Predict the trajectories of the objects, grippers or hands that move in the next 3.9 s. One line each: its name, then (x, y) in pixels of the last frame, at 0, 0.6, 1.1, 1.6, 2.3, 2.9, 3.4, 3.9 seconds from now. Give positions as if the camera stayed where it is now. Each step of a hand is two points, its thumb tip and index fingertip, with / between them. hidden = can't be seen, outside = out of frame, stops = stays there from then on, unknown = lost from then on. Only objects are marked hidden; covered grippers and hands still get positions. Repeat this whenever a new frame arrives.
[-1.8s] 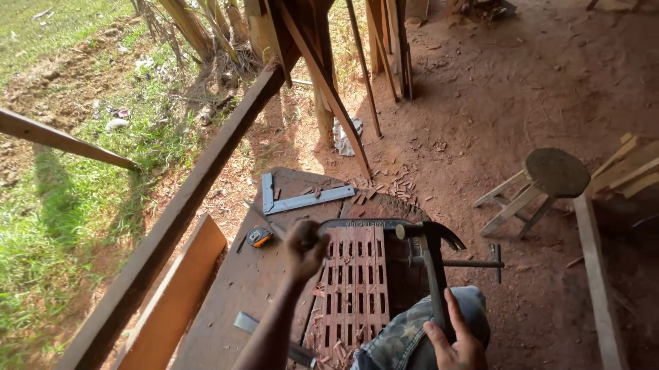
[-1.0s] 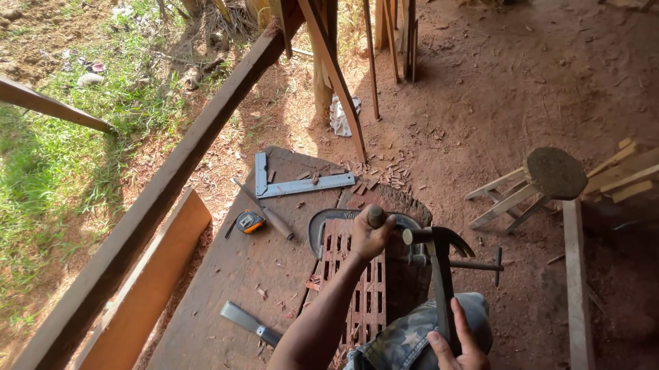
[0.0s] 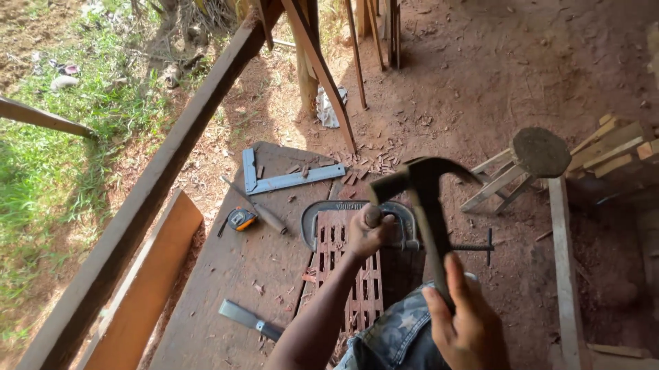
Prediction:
black claw hammer: (432, 228) (448, 262) (452, 258) (451, 267) (454, 268) (448, 267) (400, 249) (400, 247)
chisel with dark round handle: (372, 221) (376, 198) (373, 261) (359, 201) (359, 204) (368, 215) (366, 235) (368, 236)
left hand: (392, 222)/(389, 214) (394, 196)/(388, 202) (378, 256)/(384, 256) (379, 186)/(370, 193) (379, 192)/(374, 202) (387, 205)/(381, 212) (383, 212)/(380, 214) (393, 225)/(389, 223)
right hand: (427, 296)/(447, 255) (445, 316)/(458, 284) (444, 315)/(460, 283) (445, 321)/(458, 289) (444, 326)/(461, 295) (442, 328)/(459, 297) (420, 294)/(424, 260) (413, 301)/(421, 264)

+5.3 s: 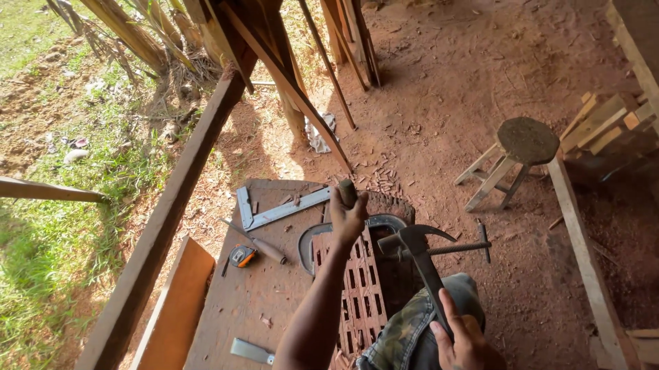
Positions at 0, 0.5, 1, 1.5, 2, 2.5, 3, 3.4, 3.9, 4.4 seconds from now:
black claw hammer: (428, 271) (426, 269) (427, 271) (447, 249) (423, 256) (431, 251) (424, 256) (423, 261) (429, 265) (425, 268)
chisel with dark round handle: (350, 205) (356, 205) (370, 220) (367, 233) (373, 251) (358, 206) (358, 216) (357, 213) (339, 211) (352, 214)
left hand: (368, 193)/(357, 189) (370, 202)/(368, 199) (387, 221)/(377, 222) (389, 230)/(392, 222) (385, 243)/(375, 247) (369, 186)/(366, 197) (371, 205)/(371, 206) (357, 185)/(370, 200) (358, 200)/(349, 194) (370, 206)/(363, 205)
right hand: (436, 328)/(445, 295) (436, 328)/(444, 295) (435, 329)/(445, 296) (439, 314)/(459, 276) (421, 314)/(435, 280) (429, 310)/(443, 276) (423, 316)/(436, 281) (425, 327)/(438, 292) (431, 328)/(444, 293) (427, 331)/(441, 294)

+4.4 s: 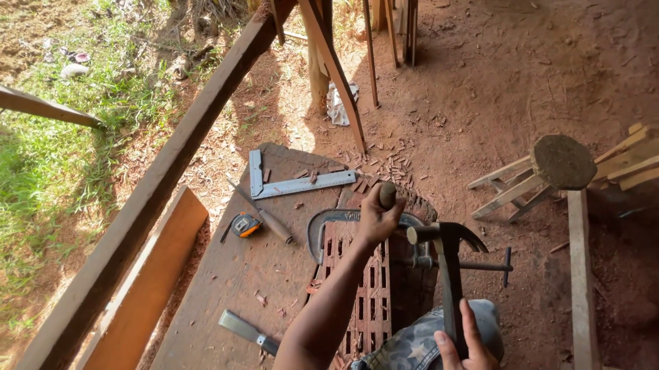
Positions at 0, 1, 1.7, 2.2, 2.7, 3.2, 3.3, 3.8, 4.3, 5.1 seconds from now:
black claw hammer: (451, 275) (455, 272) (443, 271) (436, 272) (437, 274) (434, 276) (433, 271) (429, 276) (426, 276) (425, 272)
chisel with dark round handle: (386, 203) (392, 191) (388, 198) (380, 196) (388, 193) (389, 199) (394, 185) (375, 199) (388, 204) (390, 191)
left hand: (407, 199)/(400, 197) (407, 188)/(403, 186) (401, 182)/(398, 176) (399, 186)/(391, 186) (406, 185)/(401, 187) (406, 198)/(400, 199) (409, 198)/(401, 192) (395, 192)/(389, 192) (410, 202)/(401, 202) (401, 188)/(402, 190)
right hand: (440, 338)/(463, 305) (447, 334)/(468, 304) (436, 329)/(458, 295) (432, 334)/(451, 300) (432, 331)/(451, 299) (429, 333)/(450, 300) (429, 334)/(450, 302) (428, 334)/(447, 304) (426, 335)/(442, 305) (425, 332)/(443, 300)

